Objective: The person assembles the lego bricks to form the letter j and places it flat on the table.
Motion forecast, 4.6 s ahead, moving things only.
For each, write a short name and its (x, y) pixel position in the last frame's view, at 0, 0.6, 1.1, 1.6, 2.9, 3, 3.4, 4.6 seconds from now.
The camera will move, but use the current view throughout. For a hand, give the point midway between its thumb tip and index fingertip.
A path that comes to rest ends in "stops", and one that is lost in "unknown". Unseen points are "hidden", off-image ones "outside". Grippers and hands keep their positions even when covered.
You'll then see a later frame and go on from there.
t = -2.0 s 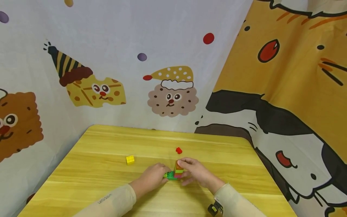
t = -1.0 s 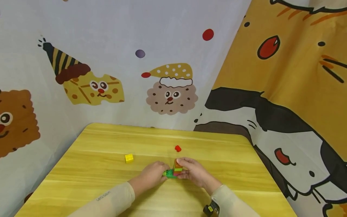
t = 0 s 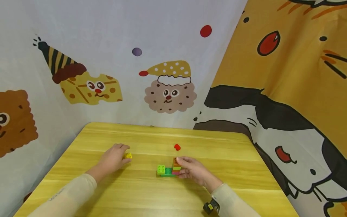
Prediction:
yellow lego brick: (128, 156) (128, 155) (129, 156) (128, 156) (129, 156) (129, 157) (137, 154) (174, 156)
left hand: (130, 155) (129, 159) (128, 159) (128, 159) (128, 159) (128, 160) (138, 155) (177, 158)

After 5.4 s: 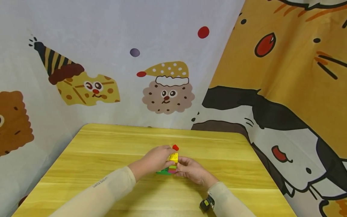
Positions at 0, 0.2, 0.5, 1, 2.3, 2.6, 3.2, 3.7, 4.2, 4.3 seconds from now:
left hand: (176, 160) (177, 161) (176, 161) (177, 161) (171, 163) (160, 171) stops

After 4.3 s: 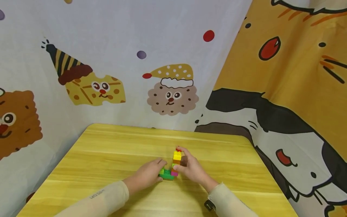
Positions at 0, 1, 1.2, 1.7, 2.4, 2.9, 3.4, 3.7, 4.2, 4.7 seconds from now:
small red lego brick: (178, 149) (178, 149) (178, 149) (178, 149) (179, 149) (182, 152) (183, 153) (183, 153) (176, 156) (176, 156)
left hand: (165, 174) (168, 183) stops
right hand: (175, 158) (175, 164) (175, 163) (182, 152) (178, 152) (181, 154) (183, 151) (183, 153) (176, 155) (176, 156)

